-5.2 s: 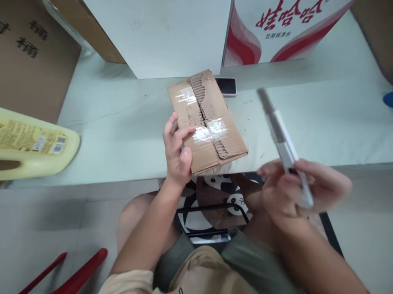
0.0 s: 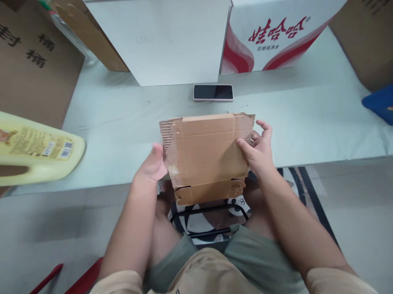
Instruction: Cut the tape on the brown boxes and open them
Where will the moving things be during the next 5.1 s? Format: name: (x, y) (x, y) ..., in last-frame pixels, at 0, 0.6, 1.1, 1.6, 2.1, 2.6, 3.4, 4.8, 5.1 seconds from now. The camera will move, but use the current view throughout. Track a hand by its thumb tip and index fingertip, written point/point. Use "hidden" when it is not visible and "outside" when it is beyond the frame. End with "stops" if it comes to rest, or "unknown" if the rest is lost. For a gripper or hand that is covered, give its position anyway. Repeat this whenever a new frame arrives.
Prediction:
small brown cardboard box: (208, 159) (187, 112) (389, 82) (340, 40) stops
small brown cardboard box: (98, 39) (98, 39) (98, 39) (98, 39) (98, 39) (95, 36) (152, 149) (169, 104) (207, 112)
left hand: (171, 141)/(181, 143) (143, 123)/(148, 122) (142, 128)/(143, 130) (151, 130)/(145, 128) (112, 136)/(112, 138) (92, 135)/(102, 135) (66, 135)/(91, 119) (132, 119)/(150, 124) (188, 136)/(193, 150)
right hand: (236, 140)/(249, 124) (228, 148)/(230, 151) outside (316, 79)/(320, 75) (156, 74)/(153, 70) (83, 39)/(85, 38) (195, 154)/(200, 152) (218, 152)/(205, 142) (231, 148)/(223, 135)

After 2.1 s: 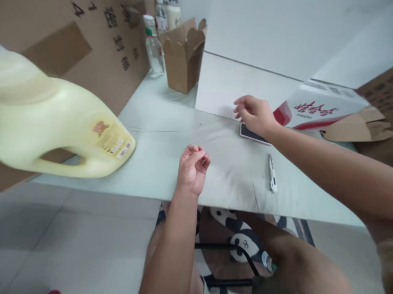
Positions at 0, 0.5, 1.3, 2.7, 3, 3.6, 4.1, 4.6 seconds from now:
small brown cardboard box: (184, 59) (179, 64) (250, 174) (262, 140) (282, 153) (276, 165) (269, 164) (267, 163)
white utility knife: (272, 173) (272, 173) (272, 173) (272, 173) (272, 173) (272, 173) (272, 170) (289, 173)
left hand: (206, 152)/(195, 152) (188, 146)/(192, 148) (187, 145)/(199, 134) (217, 141)/(220, 147) (249, 167)/(243, 180) (264, 169)/(248, 154) (260, 166)/(249, 154) (255, 167)/(248, 154)
right hand: (236, 110)/(234, 106) (173, 63)/(174, 63) (293, 193)/(295, 192) (304, 195)/(283, 181) (314, 194)/(306, 180) (292, 199)/(281, 188) (269, 183)/(269, 171) (285, 178)/(281, 171)

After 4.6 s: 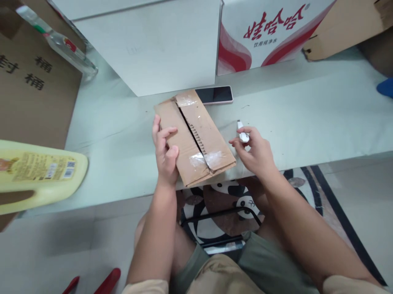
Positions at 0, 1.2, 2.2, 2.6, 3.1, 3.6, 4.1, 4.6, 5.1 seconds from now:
small brown cardboard box: (195, 137) (194, 138) (194, 138) (194, 138) (196, 139) (200, 141) (199, 138) (170, 120) (192, 119)
white utility knife: (243, 134) (275, 179) (266, 184) (259, 182) (267, 188) (305, 140) (246, 149) (241, 136) (238, 135)
left hand: (177, 148)/(176, 133) (178, 149)/(178, 132) (178, 149)/(177, 132) (178, 149)/(177, 132) (178, 148)/(178, 132) (181, 152)/(179, 131) (204, 185)/(180, 137) (128, 146)/(132, 146) (160, 145)/(165, 150)
right hand: (235, 143)/(234, 134) (254, 178)/(259, 177) (243, 173)/(234, 173) (241, 174)/(229, 176) (242, 176)/(230, 179) (316, 168)/(289, 132) (228, 159)/(227, 144) (230, 156)/(232, 149) (220, 160)/(221, 140)

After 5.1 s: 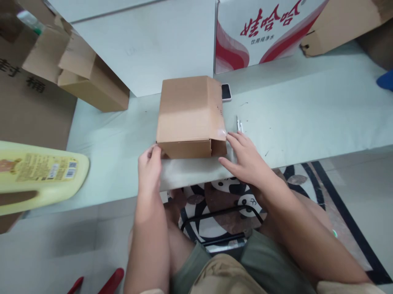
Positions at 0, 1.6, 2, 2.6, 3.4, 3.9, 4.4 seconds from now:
small brown cardboard box: (190, 117) (197, 150) (176, 142) (216, 89) (343, 9) stops
right hand: (219, 158)/(220, 138) (251, 137)/(247, 138) (245, 136)/(243, 131) (266, 137)/(263, 142) (332, 57)/(343, 55) (213, 105)/(211, 86) unknown

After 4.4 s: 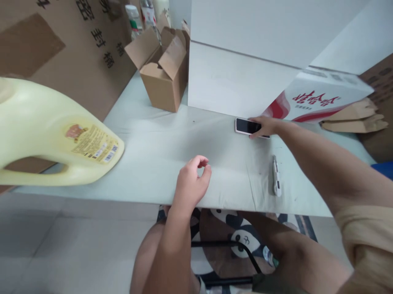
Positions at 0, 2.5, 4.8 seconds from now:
small brown cardboard box: (165, 72) (246, 143) (269, 155)
white utility knife: (276, 176) (276, 176) (326, 231)

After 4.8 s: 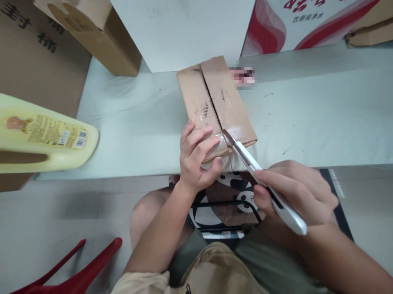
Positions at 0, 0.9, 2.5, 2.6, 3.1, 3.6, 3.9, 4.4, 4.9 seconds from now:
small brown cardboard box: (216, 108) (216, 93) (212, 111) (216, 111) (220, 122) (214, 142) (211, 107) (278, 103) hidden
white utility knife: (265, 184) hidden hidden hidden hidden hidden hidden hidden (256, 129)
left hand: (220, 158)/(220, 140) (178, 148)/(170, 125) (165, 128)/(171, 130) (164, 130)/(167, 134) (177, 137)/(169, 131) unknown

